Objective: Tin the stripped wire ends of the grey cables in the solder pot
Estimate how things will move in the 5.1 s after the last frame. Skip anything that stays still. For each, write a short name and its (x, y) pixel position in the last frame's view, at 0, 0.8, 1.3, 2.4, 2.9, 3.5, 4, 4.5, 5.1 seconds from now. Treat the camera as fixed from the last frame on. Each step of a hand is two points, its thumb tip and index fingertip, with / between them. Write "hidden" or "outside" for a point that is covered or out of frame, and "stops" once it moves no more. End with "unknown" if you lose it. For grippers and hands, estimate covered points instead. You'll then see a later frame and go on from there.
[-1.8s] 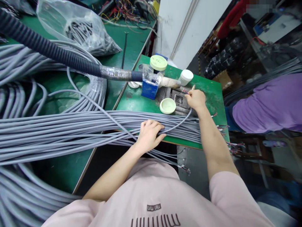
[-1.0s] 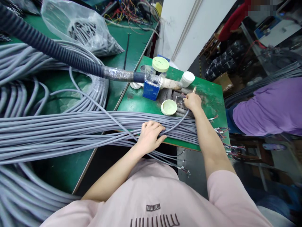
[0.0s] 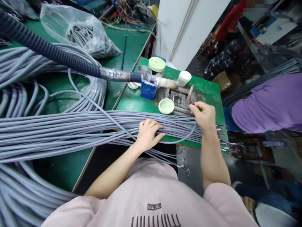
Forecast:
grey cable with stripped wire ends: (185, 139) (183, 156) (183, 159) (178, 167) (176, 165) (175, 162) (184, 132) (176, 130) (178, 119)
left hand: (164, 133)/(163, 128) (183, 133)/(182, 132) (187, 137)/(190, 138) (183, 147)/(184, 148) (178, 142)/(177, 141) (173, 131)/(171, 134) (186, 184)/(192, 180) (173, 144)/(178, 138) (173, 143)/(176, 139)
right hand: (191, 106)/(191, 111) (184, 135)/(180, 126) (187, 140)/(183, 130) (191, 136)/(186, 132) (180, 131)/(181, 135) (172, 145)/(164, 143) (182, 104)/(178, 102) (172, 104)/(170, 104) (183, 96)/(182, 96)

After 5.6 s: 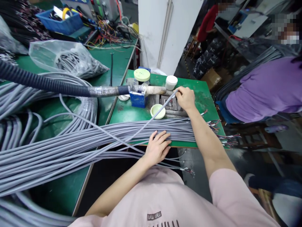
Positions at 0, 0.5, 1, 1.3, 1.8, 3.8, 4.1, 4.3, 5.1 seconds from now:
grey cable with stripped wire ends: (156, 115) (156, 115) (167, 121) (187, 159) (180, 169) hidden (174, 139) (173, 136) (176, 131)
left hand: (170, 147)/(172, 143) (170, 147)/(172, 143) (175, 160)/(180, 151) (174, 145)/(178, 139) (182, 147)/(180, 150) (167, 133)/(166, 129) (160, 137)/(160, 136) stops
right hand: (177, 91)/(174, 93) (175, 94)/(172, 95) (179, 96)/(177, 97) (186, 144)/(181, 143) (182, 155)/(181, 150) (155, 128)/(152, 115) (159, 112)/(160, 111) (160, 108)/(162, 110) (166, 104)/(167, 105)

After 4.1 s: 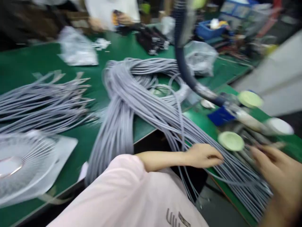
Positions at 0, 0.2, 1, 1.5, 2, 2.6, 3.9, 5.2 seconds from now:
grey cable with stripped wire ends: (238, 184) (237, 180) (238, 178) (232, 168) (232, 168) (262, 207) (244, 217) hidden
left hand: (222, 164)/(221, 164) (221, 162)/(218, 162) (219, 162)/(219, 163) (221, 162)/(220, 162) (220, 161)/(219, 161) (221, 164)/(220, 164) (264, 191)/(244, 183) (222, 179)/(218, 176)
right hand: (246, 146)/(246, 144) (247, 142)/(245, 145) (253, 143)/(251, 145) (259, 148)/(258, 151) (259, 148)/(258, 150) (287, 172)/(285, 164) (241, 184)/(254, 168) (208, 191)/(202, 181)

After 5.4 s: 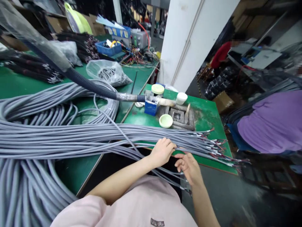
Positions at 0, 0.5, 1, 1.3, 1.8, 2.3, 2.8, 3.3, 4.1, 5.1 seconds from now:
grey cable with stripped wire ends: (174, 173) (185, 174) (182, 175) (182, 181) (180, 182) (179, 180) (178, 177) (181, 174) (172, 159) (182, 155)
left hand: (174, 149)/(174, 149) (181, 151)/(182, 147) (186, 152)/(185, 152) (180, 144)/(177, 144) (175, 136)/(172, 135) (172, 137)/(169, 137) (172, 134)/(169, 133) (177, 146)/(178, 146) (172, 138)/(170, 140) (165, 143)/(165, 143)
right hand: (184, 154)/(180, 150) (194, 155)/(187, 152) (181, 156)/(180, 161) (181, 156)/(176, 159) (179, 156)/(175, 158) (178, 153)/(175, 156) (176, 154)/(173, 154) (179, 150)/(173, 148) (175, 139)/(171, 140) (166, 120)/(167, 120)

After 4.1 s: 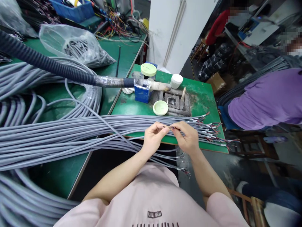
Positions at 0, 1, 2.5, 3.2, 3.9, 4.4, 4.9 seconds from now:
grey cable with stripped wire ends: (171, 151) (179, 143) (183, 135) (183, 134) (180, 149) (173, 156) (170, 162)
left hand: (170, 128)/(167, 131) (161, 133)/(161, 132) (163, 136)/(163, 131) (163, 135)/(163, 131) (168, 127)/(166, 125) (161, 124)/(159, 125) (167, 130)/(171, 126)
right hand: (173, 129)/(168, 130) (161, 107)/(162, 108) (176, 100)/(177, 100) (177, 100)/(177, 100) (172, 119)/(171, 122) (167, 129)/(166, 123) (170, 134)/(171, 121)

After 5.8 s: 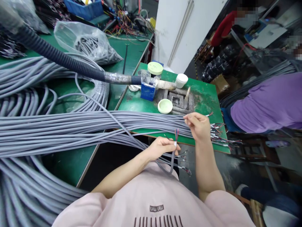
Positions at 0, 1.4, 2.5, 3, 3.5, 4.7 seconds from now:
grey cable with stripped wire ends: (171, 169) (170, 167) (176, 156) (204, 138) (185, 138) (183, 119)
left hand: (179, 148)/(179, 152) (170, 139)/(172, 145) (169, 125)/(171, 127) (184, 174)/(191, 170) (176, 149)/(182, 146) (176, 149)/(179, 147)
right hand: (187, 115)/(184, 119) (178, 120)/(175, 121) (173, 136)/(165, 134) (202, 95)/(196, 93) (173, 100)/(170, 101) (187, 90)/(185, 90)

